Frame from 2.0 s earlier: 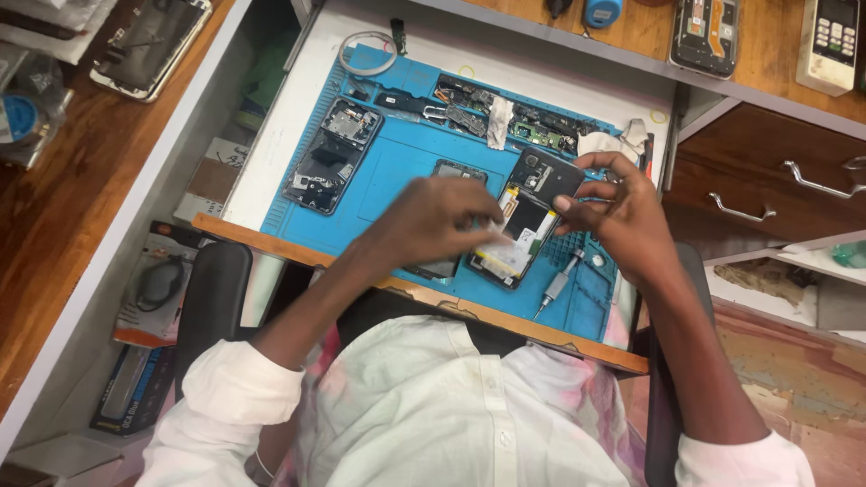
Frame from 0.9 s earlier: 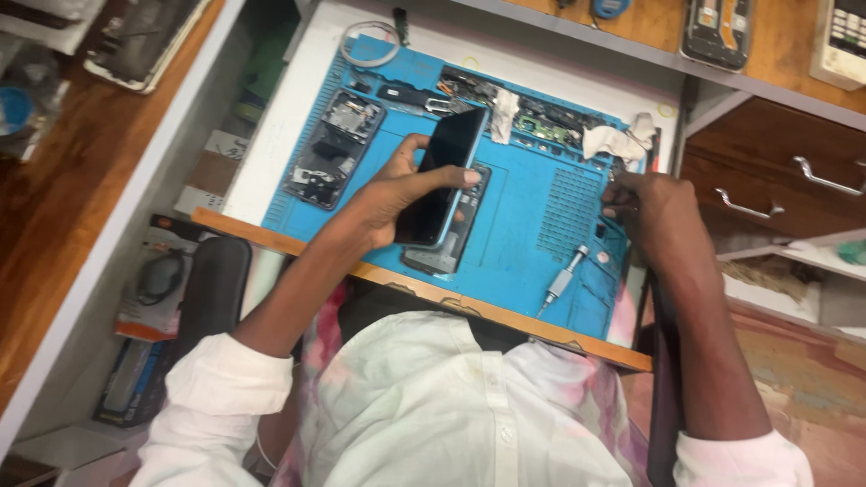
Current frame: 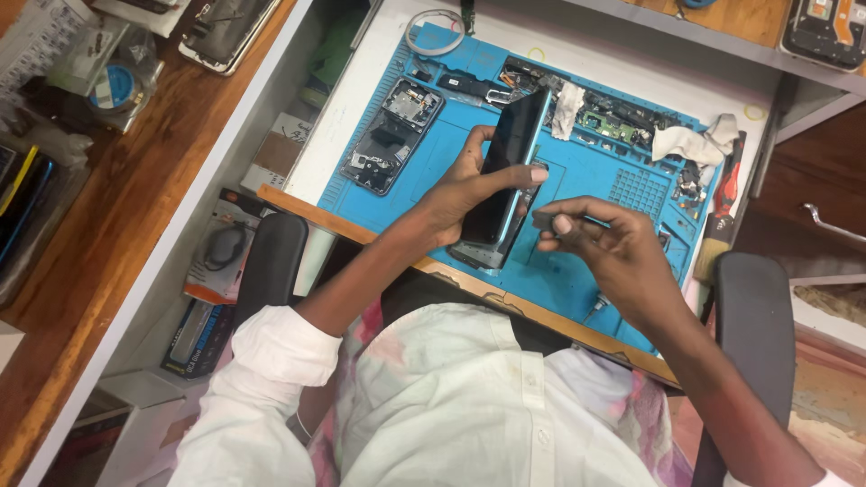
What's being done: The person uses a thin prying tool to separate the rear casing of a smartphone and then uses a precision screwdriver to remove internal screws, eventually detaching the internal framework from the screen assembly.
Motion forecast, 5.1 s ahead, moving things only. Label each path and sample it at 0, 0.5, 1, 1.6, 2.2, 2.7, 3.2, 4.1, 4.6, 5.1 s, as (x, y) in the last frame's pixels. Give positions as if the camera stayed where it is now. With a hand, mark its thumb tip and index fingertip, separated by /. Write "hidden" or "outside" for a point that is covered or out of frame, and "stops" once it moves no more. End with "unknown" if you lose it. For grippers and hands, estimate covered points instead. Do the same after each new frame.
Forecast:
blue-edged smartphone with exposed battery: (506, 169) (498, 157) (495, 153) (490, 154) (489, 155) (484, 159) (489, 167) (492, 173) (488, 168) (483, 167)
thin flat prying tool: (544, 219) (524, 218) (525, 222) (527, 221) (531, 222) (565, 224) (570, 221) (578, 215) stops
left hand: (535, 177)/(513, 138) (522, 157)/(504, 132) (526, 164)/(494, 122) (529, 165)/(482, 121) (541, 166)/(472, 122) (532, 169)/(470, 126) (533, 179)/(477, 128) (532, 185)/(472, 116) (524, 182)/(479, 130) (521, 178)/(475, 128)
right hand: (552, 226)/(537, 215) (540, 220)/(531, 213) (540, 229)/(536, 221) (536, 233)/(536, 230) (525, 241)/(529, 250) (567, 222)/(575, 215) (522, 225)/(524, 206) (521, 234)/(520, 212) (512, 238)/(516, 209) (525, 229)/(510, 211)

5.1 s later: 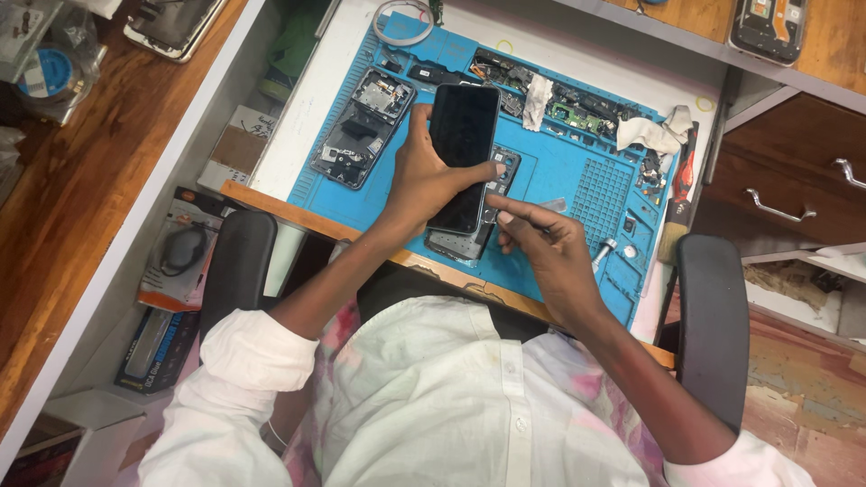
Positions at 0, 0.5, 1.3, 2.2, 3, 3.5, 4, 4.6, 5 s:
blue-edged smartphone with exposed battery: (460, 158) (464, 148) (469, 150) (473, 156) (472, 158) (473, 159) (475, 158) (476, 172) (496, 187)
thin flat prying tool: (555, 206) (563, 204) (574, 200) (504, 207) (513, 206) (511, 214) (515, 211) (527, 225) (542, 192)
left hand: (499, 170)/(451, 118) (499, 145)/(465, 115) (494, 145)/(475, 111) (502, 139)/(479, 116) (502, 145)/(483, 124) (510, 153)/(483, 125) (506, 150)/(483, 117) (500, 148)/(489, 140) (523, 170)/(516, 153)
right hand: (504, 220)/(488, 202) (493, 224)/(505, 190) (562, 208)/(569, 192) (514, 214)/(517, 194) (517, 217)/(520, 202) (510, 226)/(516, 224) (515, 220)/(514, 219) (528, 227)/(531, 222) (546, 203)/(545, 193)

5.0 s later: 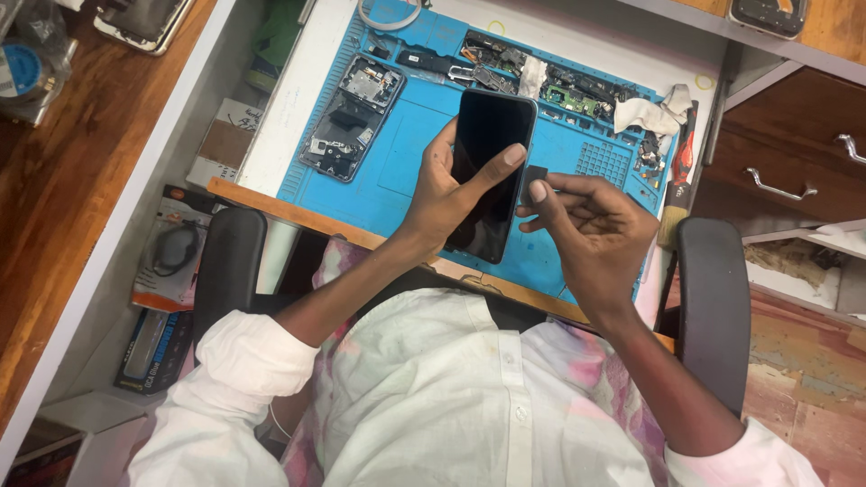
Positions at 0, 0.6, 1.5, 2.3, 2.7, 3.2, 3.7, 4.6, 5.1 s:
thin flat prying tool: (536, 180) (541, 185) (541, 180) (531, 185) (567, 164) (569, 170) (561, 182) (559, 189) (545, 191)
left hand: (515, 157)/(509, 139) (541, 172)/(514, 136) (530, 164)/(511, 133) (536, 176)/(514, 121) (527, 175)/(514, 120) (527, 212)/(525, 155) (527, 208)/(518, 146) (517, 211)/(490, 135) (521, 220)/(485, 144)
right hand: (540, 191)/(540, 181) (539, 191)/(539, 191) (543, 191)/(544, 185) (538, 183)/(535, 185) (585, 163)/(578, 157) (581, 178)/(578, 161) (567, 182)/(570, 173) (561, 191)/(563, 169) (550, 201)/(550, 182)

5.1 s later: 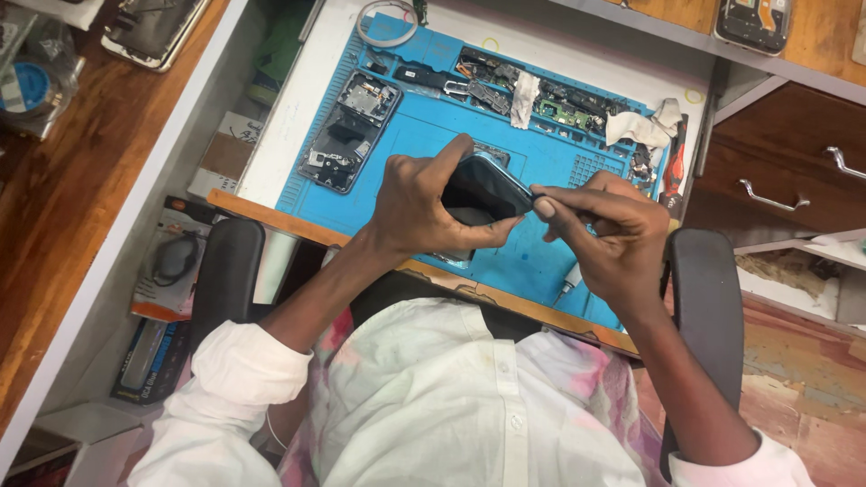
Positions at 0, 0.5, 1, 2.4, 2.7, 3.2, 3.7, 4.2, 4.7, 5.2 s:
blue-edged smartphone with exposed battery: (479, 192) (482, 190) (484, 198) (465, 183) (462, 185) (478, 186) (488, 207) (485, 209) stops
thin flat prying tool: (536, 198) (544, 188) (539, 195) (500, 207) (494, 211) (571, 179) (524, 203) (515, 208) stops
left hand: (514, 226)/(477, 153) (521, 214)/(499, 175) (517, 197)/(504, 169) (503, 162)/(491, 143) (506, 192)/(490, 157) (506, 225)/(486, 139) (498, 239)/(492, 163) (506, 239)/(486, 166) stops
right hand: (541, 207)/(541, 188) (548, 196)/(549, 178) (535, 202)/(551, 204) (502, 217)/(498, 206) (500, 223)/(496, 214) (575, 184)/(575, 169) (531, 214)/(540, 193) (520, 220)/(521, 208) (525, 218)/(527, 203) (526, 220)/(531, 207)

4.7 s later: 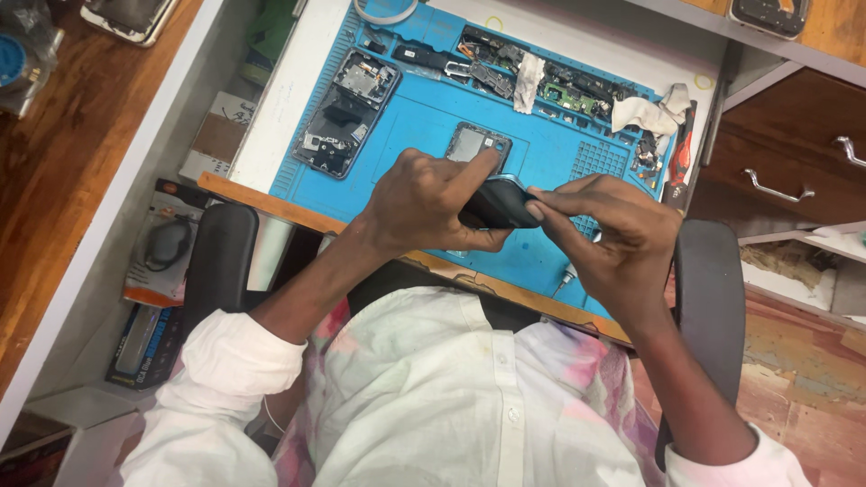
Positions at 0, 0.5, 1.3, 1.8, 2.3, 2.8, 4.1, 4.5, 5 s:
blue-edged smartphone with exposed battery: (498, 203) (495, 204) (495, 205) (499, 196) (462, 207) (462, 255) (479, 246) (457, 242) (457, 244)
thin flat prying tool: (532, 198) (530, 202) (531, 198) (536, 213) (542, 229) hidden hidden hidden hidden
left hand: (508, 228)/(491, 157) (508, 227)/(494, 156) (506, 234)/(493, 158) (513, 226)/(489, 150) (503, 237)/(453, 178) (454, 234)/(428, 223) (463, 233)/(430, 227) (464, 251)/(445, 275) (463, 245)/(447, 267)
right hand: (535, 209)/(538, 193) (536, 211)/(542, 197) (536, 204)/(539, 188) (546, 210)/(554, 206) (554, 231)/(558, 219) (495, 289)/(504, 257) (523, 268)/(524, 245) (520, 286)/(530, 248) (551, 265)/(525, 239)

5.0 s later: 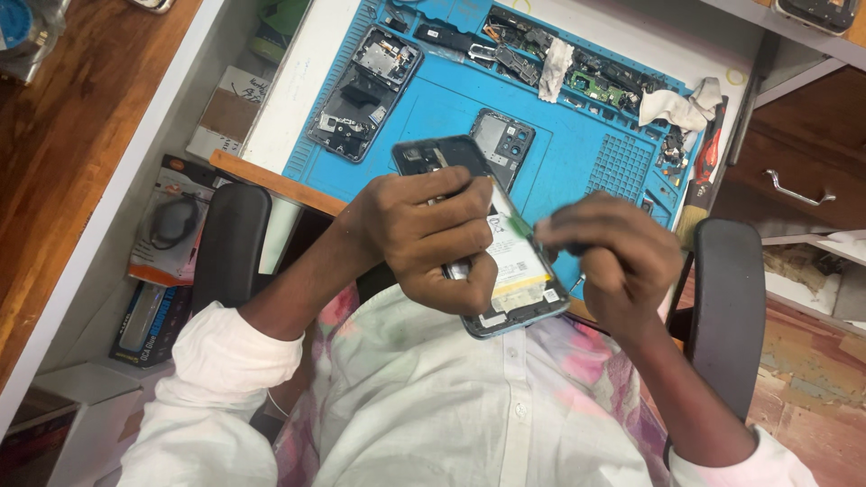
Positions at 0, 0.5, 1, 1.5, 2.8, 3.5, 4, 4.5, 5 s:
blue-edged smartphone with exposed battery: (484, 235) (532, 168) (508, 151) (486, 132) (456, 146) (447, 141) (442, 142) (447, 146) (451, 177)
thin flat prying tool: hidden hidden hidden (534, 208) (526, 225) (521, 223) (521, 222) (524, 224) (513, 233)
left hand: (489, 235)/(475, 259) (504, 252)/(516, 131) (449, 91)/(556, 127) (422, 87)/(528, 105) (462, 146)/(484, 95) (444, 131)/(470, 87) (438, 132)/(462, 83) (450, 141)/(469, 79) (470, 197)/(471, 121)
right hand: (585, 262)/(552, 232) (566, 207)/(542, 200) (545, 198)/(530, 185) (546, 202)/(539, 182) (539, 212)/(542, 218) (535, 213)/(538, 216) (535, 213)/(539, 218) (540, 213)/(544, 221) (524, 221)/(532, 230)

